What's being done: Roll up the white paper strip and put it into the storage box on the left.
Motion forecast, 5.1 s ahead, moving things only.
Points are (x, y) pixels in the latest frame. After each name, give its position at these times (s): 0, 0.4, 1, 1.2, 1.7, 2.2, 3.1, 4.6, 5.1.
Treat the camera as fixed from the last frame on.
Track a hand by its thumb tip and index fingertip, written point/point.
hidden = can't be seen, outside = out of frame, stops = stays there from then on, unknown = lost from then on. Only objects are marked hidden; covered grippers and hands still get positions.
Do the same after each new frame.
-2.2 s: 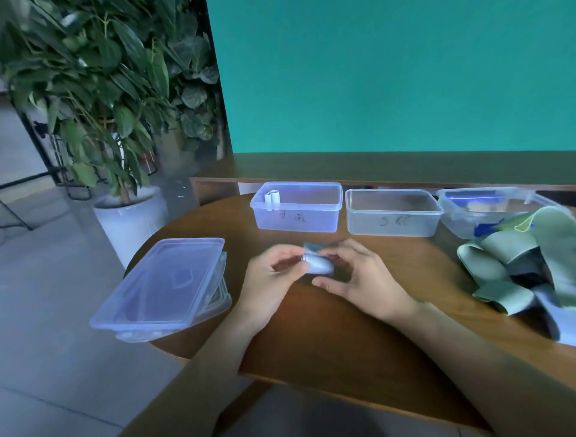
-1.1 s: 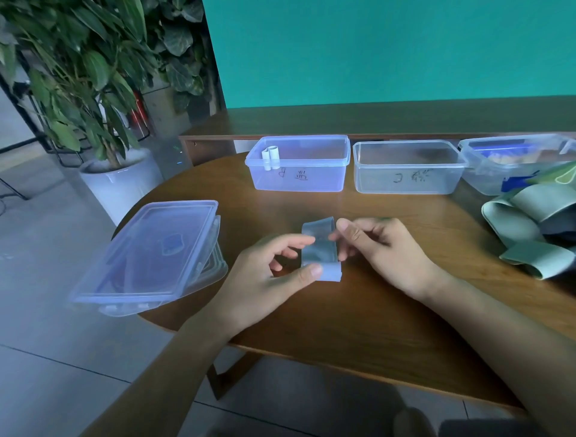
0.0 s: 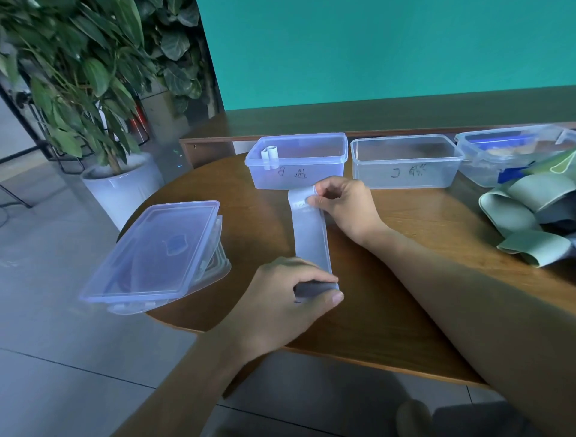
pale blue-white strip: (311, 239) (313, 245) (312, 252) (315, 263) (317, 272) (317, 272) (314, 268) (315, 261) (314, 260)
left hand: (339, 290)/(341, 277) (329, 302)/(338, 280) (333, 302)/(328, 292) (336, 326)/(335, 315) (337, 339)/(333, 325) (325, 334)/(315, 335) (331, 336)/(325, 330) (320, 313)/(326, 313) (320, 309)/(321, 310)
right hand: (310, 201)/(317, 199) (309, 196)/(315, 190) (327, 220)/(333, 213) (338, 275)/(338, 281) (353, 346)/(345, 339) (351, 333)/(358, 338) (345, 345)/(338, 338) (342, 321)/(332, 319) (339, 305)/(335, 306)

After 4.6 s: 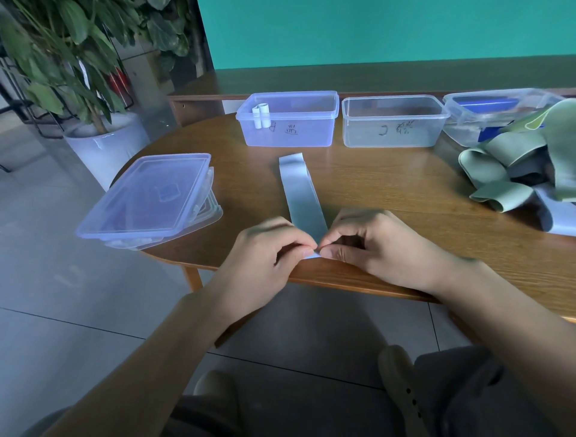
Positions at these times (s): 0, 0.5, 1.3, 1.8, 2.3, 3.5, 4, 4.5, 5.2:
pale blue-white strip: (302, 201) (302, 200) (302, 195) (301, 193) (299, 190) (299, 183) (298, 180) stops
left hand: (306, 247)/(311, 247) (306, 244)/(307, 246) (304, 237)/(304, 238) (308, 234)/(306, 231) (300, 222)/(304, 221) (300, 203)/(304, 200) (301, 200)/(304, 195) (296, 188)/(300, 191) (298, 194)/(301, 185)
right hand: (325, 254)/(316, 252) (323, 241)/(319, 242) (323, 237)/(317, 233) (321, 230)/(315, 228) (319, 225)/(313, 220) (316, 212)/(312, 206) (316, 202)/(309, 199) (318, 206)/(312, 194) (312, 206)/(302, 181)

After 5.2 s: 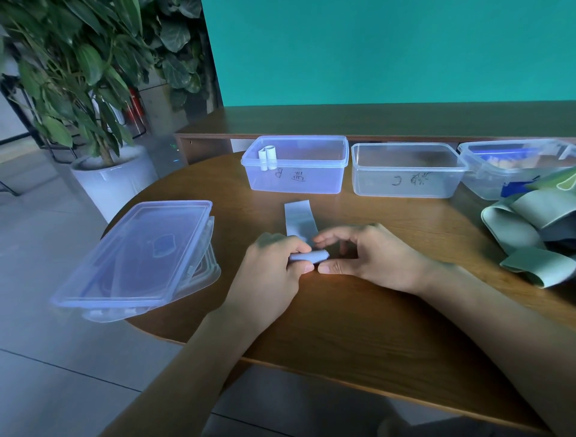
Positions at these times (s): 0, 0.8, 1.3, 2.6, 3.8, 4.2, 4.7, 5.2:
pale blue-white strip: (305, 237) (304, 231) (303, 228) (299, 214) (296, 200) (294, 196) (302, 189) (301, 155)
left hand: (305, 255)/(309, 244) (303, 241)/(302, 242) (301, 233)/(304, 229) (294, 222)/(295, 211) (294, 206)/(291, 191) (293, 200)/(287, 183) (295, 190)/(296, 188) (286, 156)/(298, 166)
right hand: (321, 269)/(309, 239) (317, 247)/(317, 245) (316, 242)/(311, 237) (307, 220)/(300, 212) (303, 204)/(296, 194) (302, 197)/(300, 189) (312, 191)/(309, 184) (316, 159)/(316, 153)

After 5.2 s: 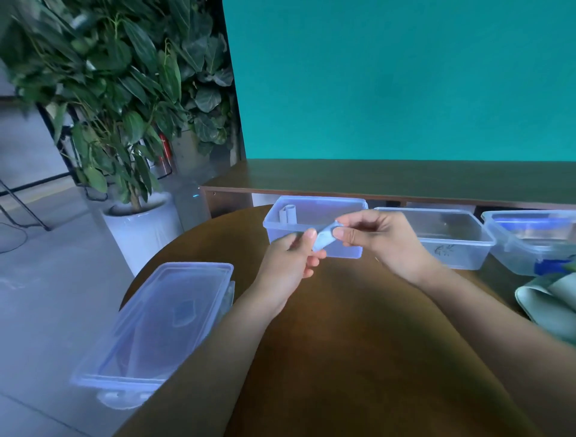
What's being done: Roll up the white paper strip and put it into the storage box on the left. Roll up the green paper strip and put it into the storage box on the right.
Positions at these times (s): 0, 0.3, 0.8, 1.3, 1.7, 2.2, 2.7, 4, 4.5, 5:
pale blue-white strip: (325, 237) (306, 205) (291, 221) (284, 220) (282, 222) (286, 220) stops
green strip marked 30 LB: (549, 306) (549, 306) (549, 306) (549, 306) (549, 306) (549, 306) (549, 306) (549, 306) (568, 325) outside
left hand: (309, 229)/(320, 238) (275, 195)/(279, 192) (265, 211)/(275, 209) (265, 212)/(274, 208) (267, 210)/(274, 210) (261, 208)/(270, 204) (259, 204)/(267, 200) outside/(569, 347) outside outside
right hand: (339, 234)/(338, 227) (310, 200)/(314, 192) (292, 218)/(294, 211) (282, 218)/(285, 209) (283, 215)/(286, 214) (290, 219)/(290, 215) (293, 223)/(294, 219) outside outside outside

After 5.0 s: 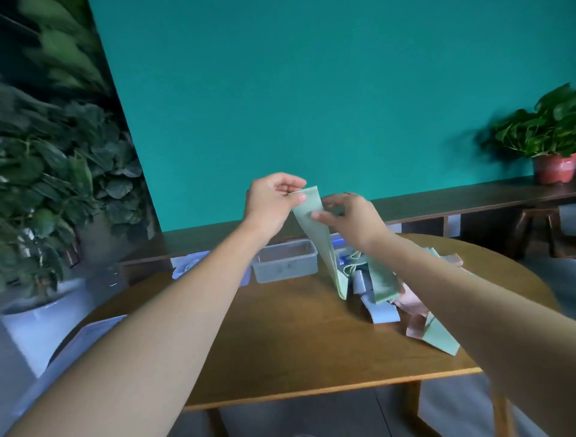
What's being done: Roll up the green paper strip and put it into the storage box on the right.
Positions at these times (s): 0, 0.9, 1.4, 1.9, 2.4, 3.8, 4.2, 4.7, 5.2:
green strip marked 30 LB: (322, 239) (233, 314) (239, 279) (234, 298) (235, 312) (230, 314) (226, 314) (232, 325) (233, 328)
left hand: (302, 200)/(303, 187) (212, 217)/(217, 212) (224, 198)/(225, 192) (224, 201)/(223, 197) (226, 250)/(225, 244) (228, 324)/(229, 317) (239, 352)/(237, 350) (234, 364)/(231, 369) (235, 370)/(232, 374)
right hand: (312, 211)/(318, 205) (221, 231)/(227, 237) (234, 206)/(236, 221) (235, 203)/(236, 210) (234, 251)/(236, 249) (244, 330)/(243, 327) (248, 352)/(245, 345) (245, 365)/(248, 362) (247, 376)/(247, 370)

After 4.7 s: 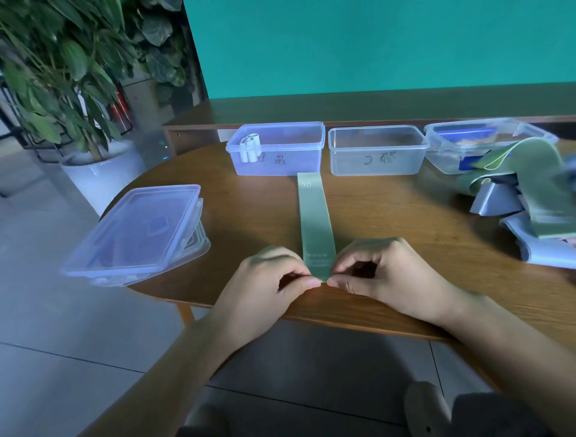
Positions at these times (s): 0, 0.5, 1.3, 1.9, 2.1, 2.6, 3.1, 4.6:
left hand: (317, 277)/(309, 279) (320, 286)/(311, 285) (314, 271)/(302, 272) (319, 280)/(314, 278) (318, 271)/(312, 273) (315, 264)/(321, 268) (320, 268)/(321, 266) (317, 252)/(318, 249)
right hand: (332, 282)/(335, 276) (334, 295)/(334, 287) (335, 278)/(347, 276) (334, 288)/(329, 281) (334, 281)/(335, 277) (331, 268)/(336, 264) (330, 276)/(327, 269) (331, 252)/(326, 249)

